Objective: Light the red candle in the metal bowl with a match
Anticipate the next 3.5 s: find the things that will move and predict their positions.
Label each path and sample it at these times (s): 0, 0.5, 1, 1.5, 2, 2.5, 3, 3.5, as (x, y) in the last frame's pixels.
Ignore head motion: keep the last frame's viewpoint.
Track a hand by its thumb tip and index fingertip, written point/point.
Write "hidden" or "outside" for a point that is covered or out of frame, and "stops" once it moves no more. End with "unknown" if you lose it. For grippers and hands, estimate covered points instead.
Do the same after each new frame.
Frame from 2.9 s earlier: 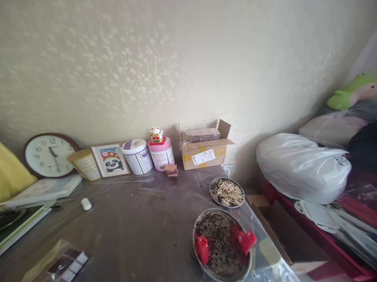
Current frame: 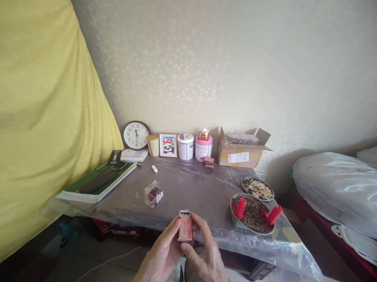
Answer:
red and tan matchbox: (186, 227) (186, 238) (186, 242) (186, 242) (184, 238) (181, 238) stops
wooden matchstick: hidden hidden hidden hidden (205, 217) (196, 228) (190, 234) (188, 240)
left hand: (181, 220)/(188, 213) (185, 223)/(194, 223) (188, 227)/(194, 235) (187, 226)/(196, 223) (181, 224)/(192, 216) (183, 224)/(189, 222) (182, 226)/(188, 224) (181, 223)/(184, 226)
right hand: (188, 237)/(192, 216) (196, 225)/(191, 230) (196, 227)/(196, 238) (198, 231)/(196, 237) (208, 219)/(203, 219) (197, 230)/(197, 233) (193, 236)/(192, 241) (189, 243)/(189, 248)

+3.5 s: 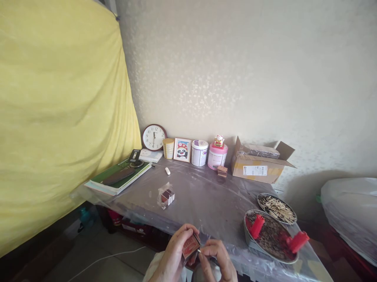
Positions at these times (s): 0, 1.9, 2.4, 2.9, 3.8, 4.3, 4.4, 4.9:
red and tan matchbox: (191, 246) (203, 241) (204, 241) (205, 240) (210, 249) stops
wooden matchstick: (199, 251) (216, 240) hidden hidden (239, 264) (231, 243) (225, 246) (222, 239)
left hand: (194, 230)/(196, 235) (202, 238)/(205, 233) (204, 240)/(204, 233) (205, 242)/(206, 232) (208, 243)/(209, 239) (209, 245)/(211, 241) stops
right hand: (200, 254)/(200, 258) (224, 243)/(222, 239) unknown

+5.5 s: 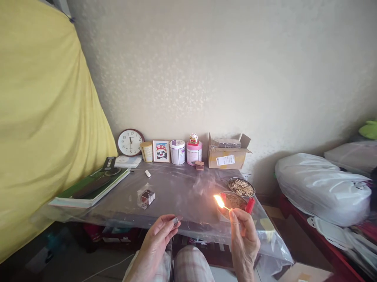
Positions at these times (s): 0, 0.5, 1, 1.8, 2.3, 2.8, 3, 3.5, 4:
wooden matchstick: (226, 208) (232, 204) (230, 199) (228, 196) (228, 196) (228, 196) (228, 195) (234, 193) (269, 202)
right hand: (231, 215)/(230, 216) (237, 210)/(236, 211) (234, 204)/(233, 204) (231, 201)/(231, 202) (231, 200)/(230, 201) (230, 200)/(230, 200) (231, 200)/(231, 200) (242, 199)/(242, 200) (276, 201)/(278, 204)

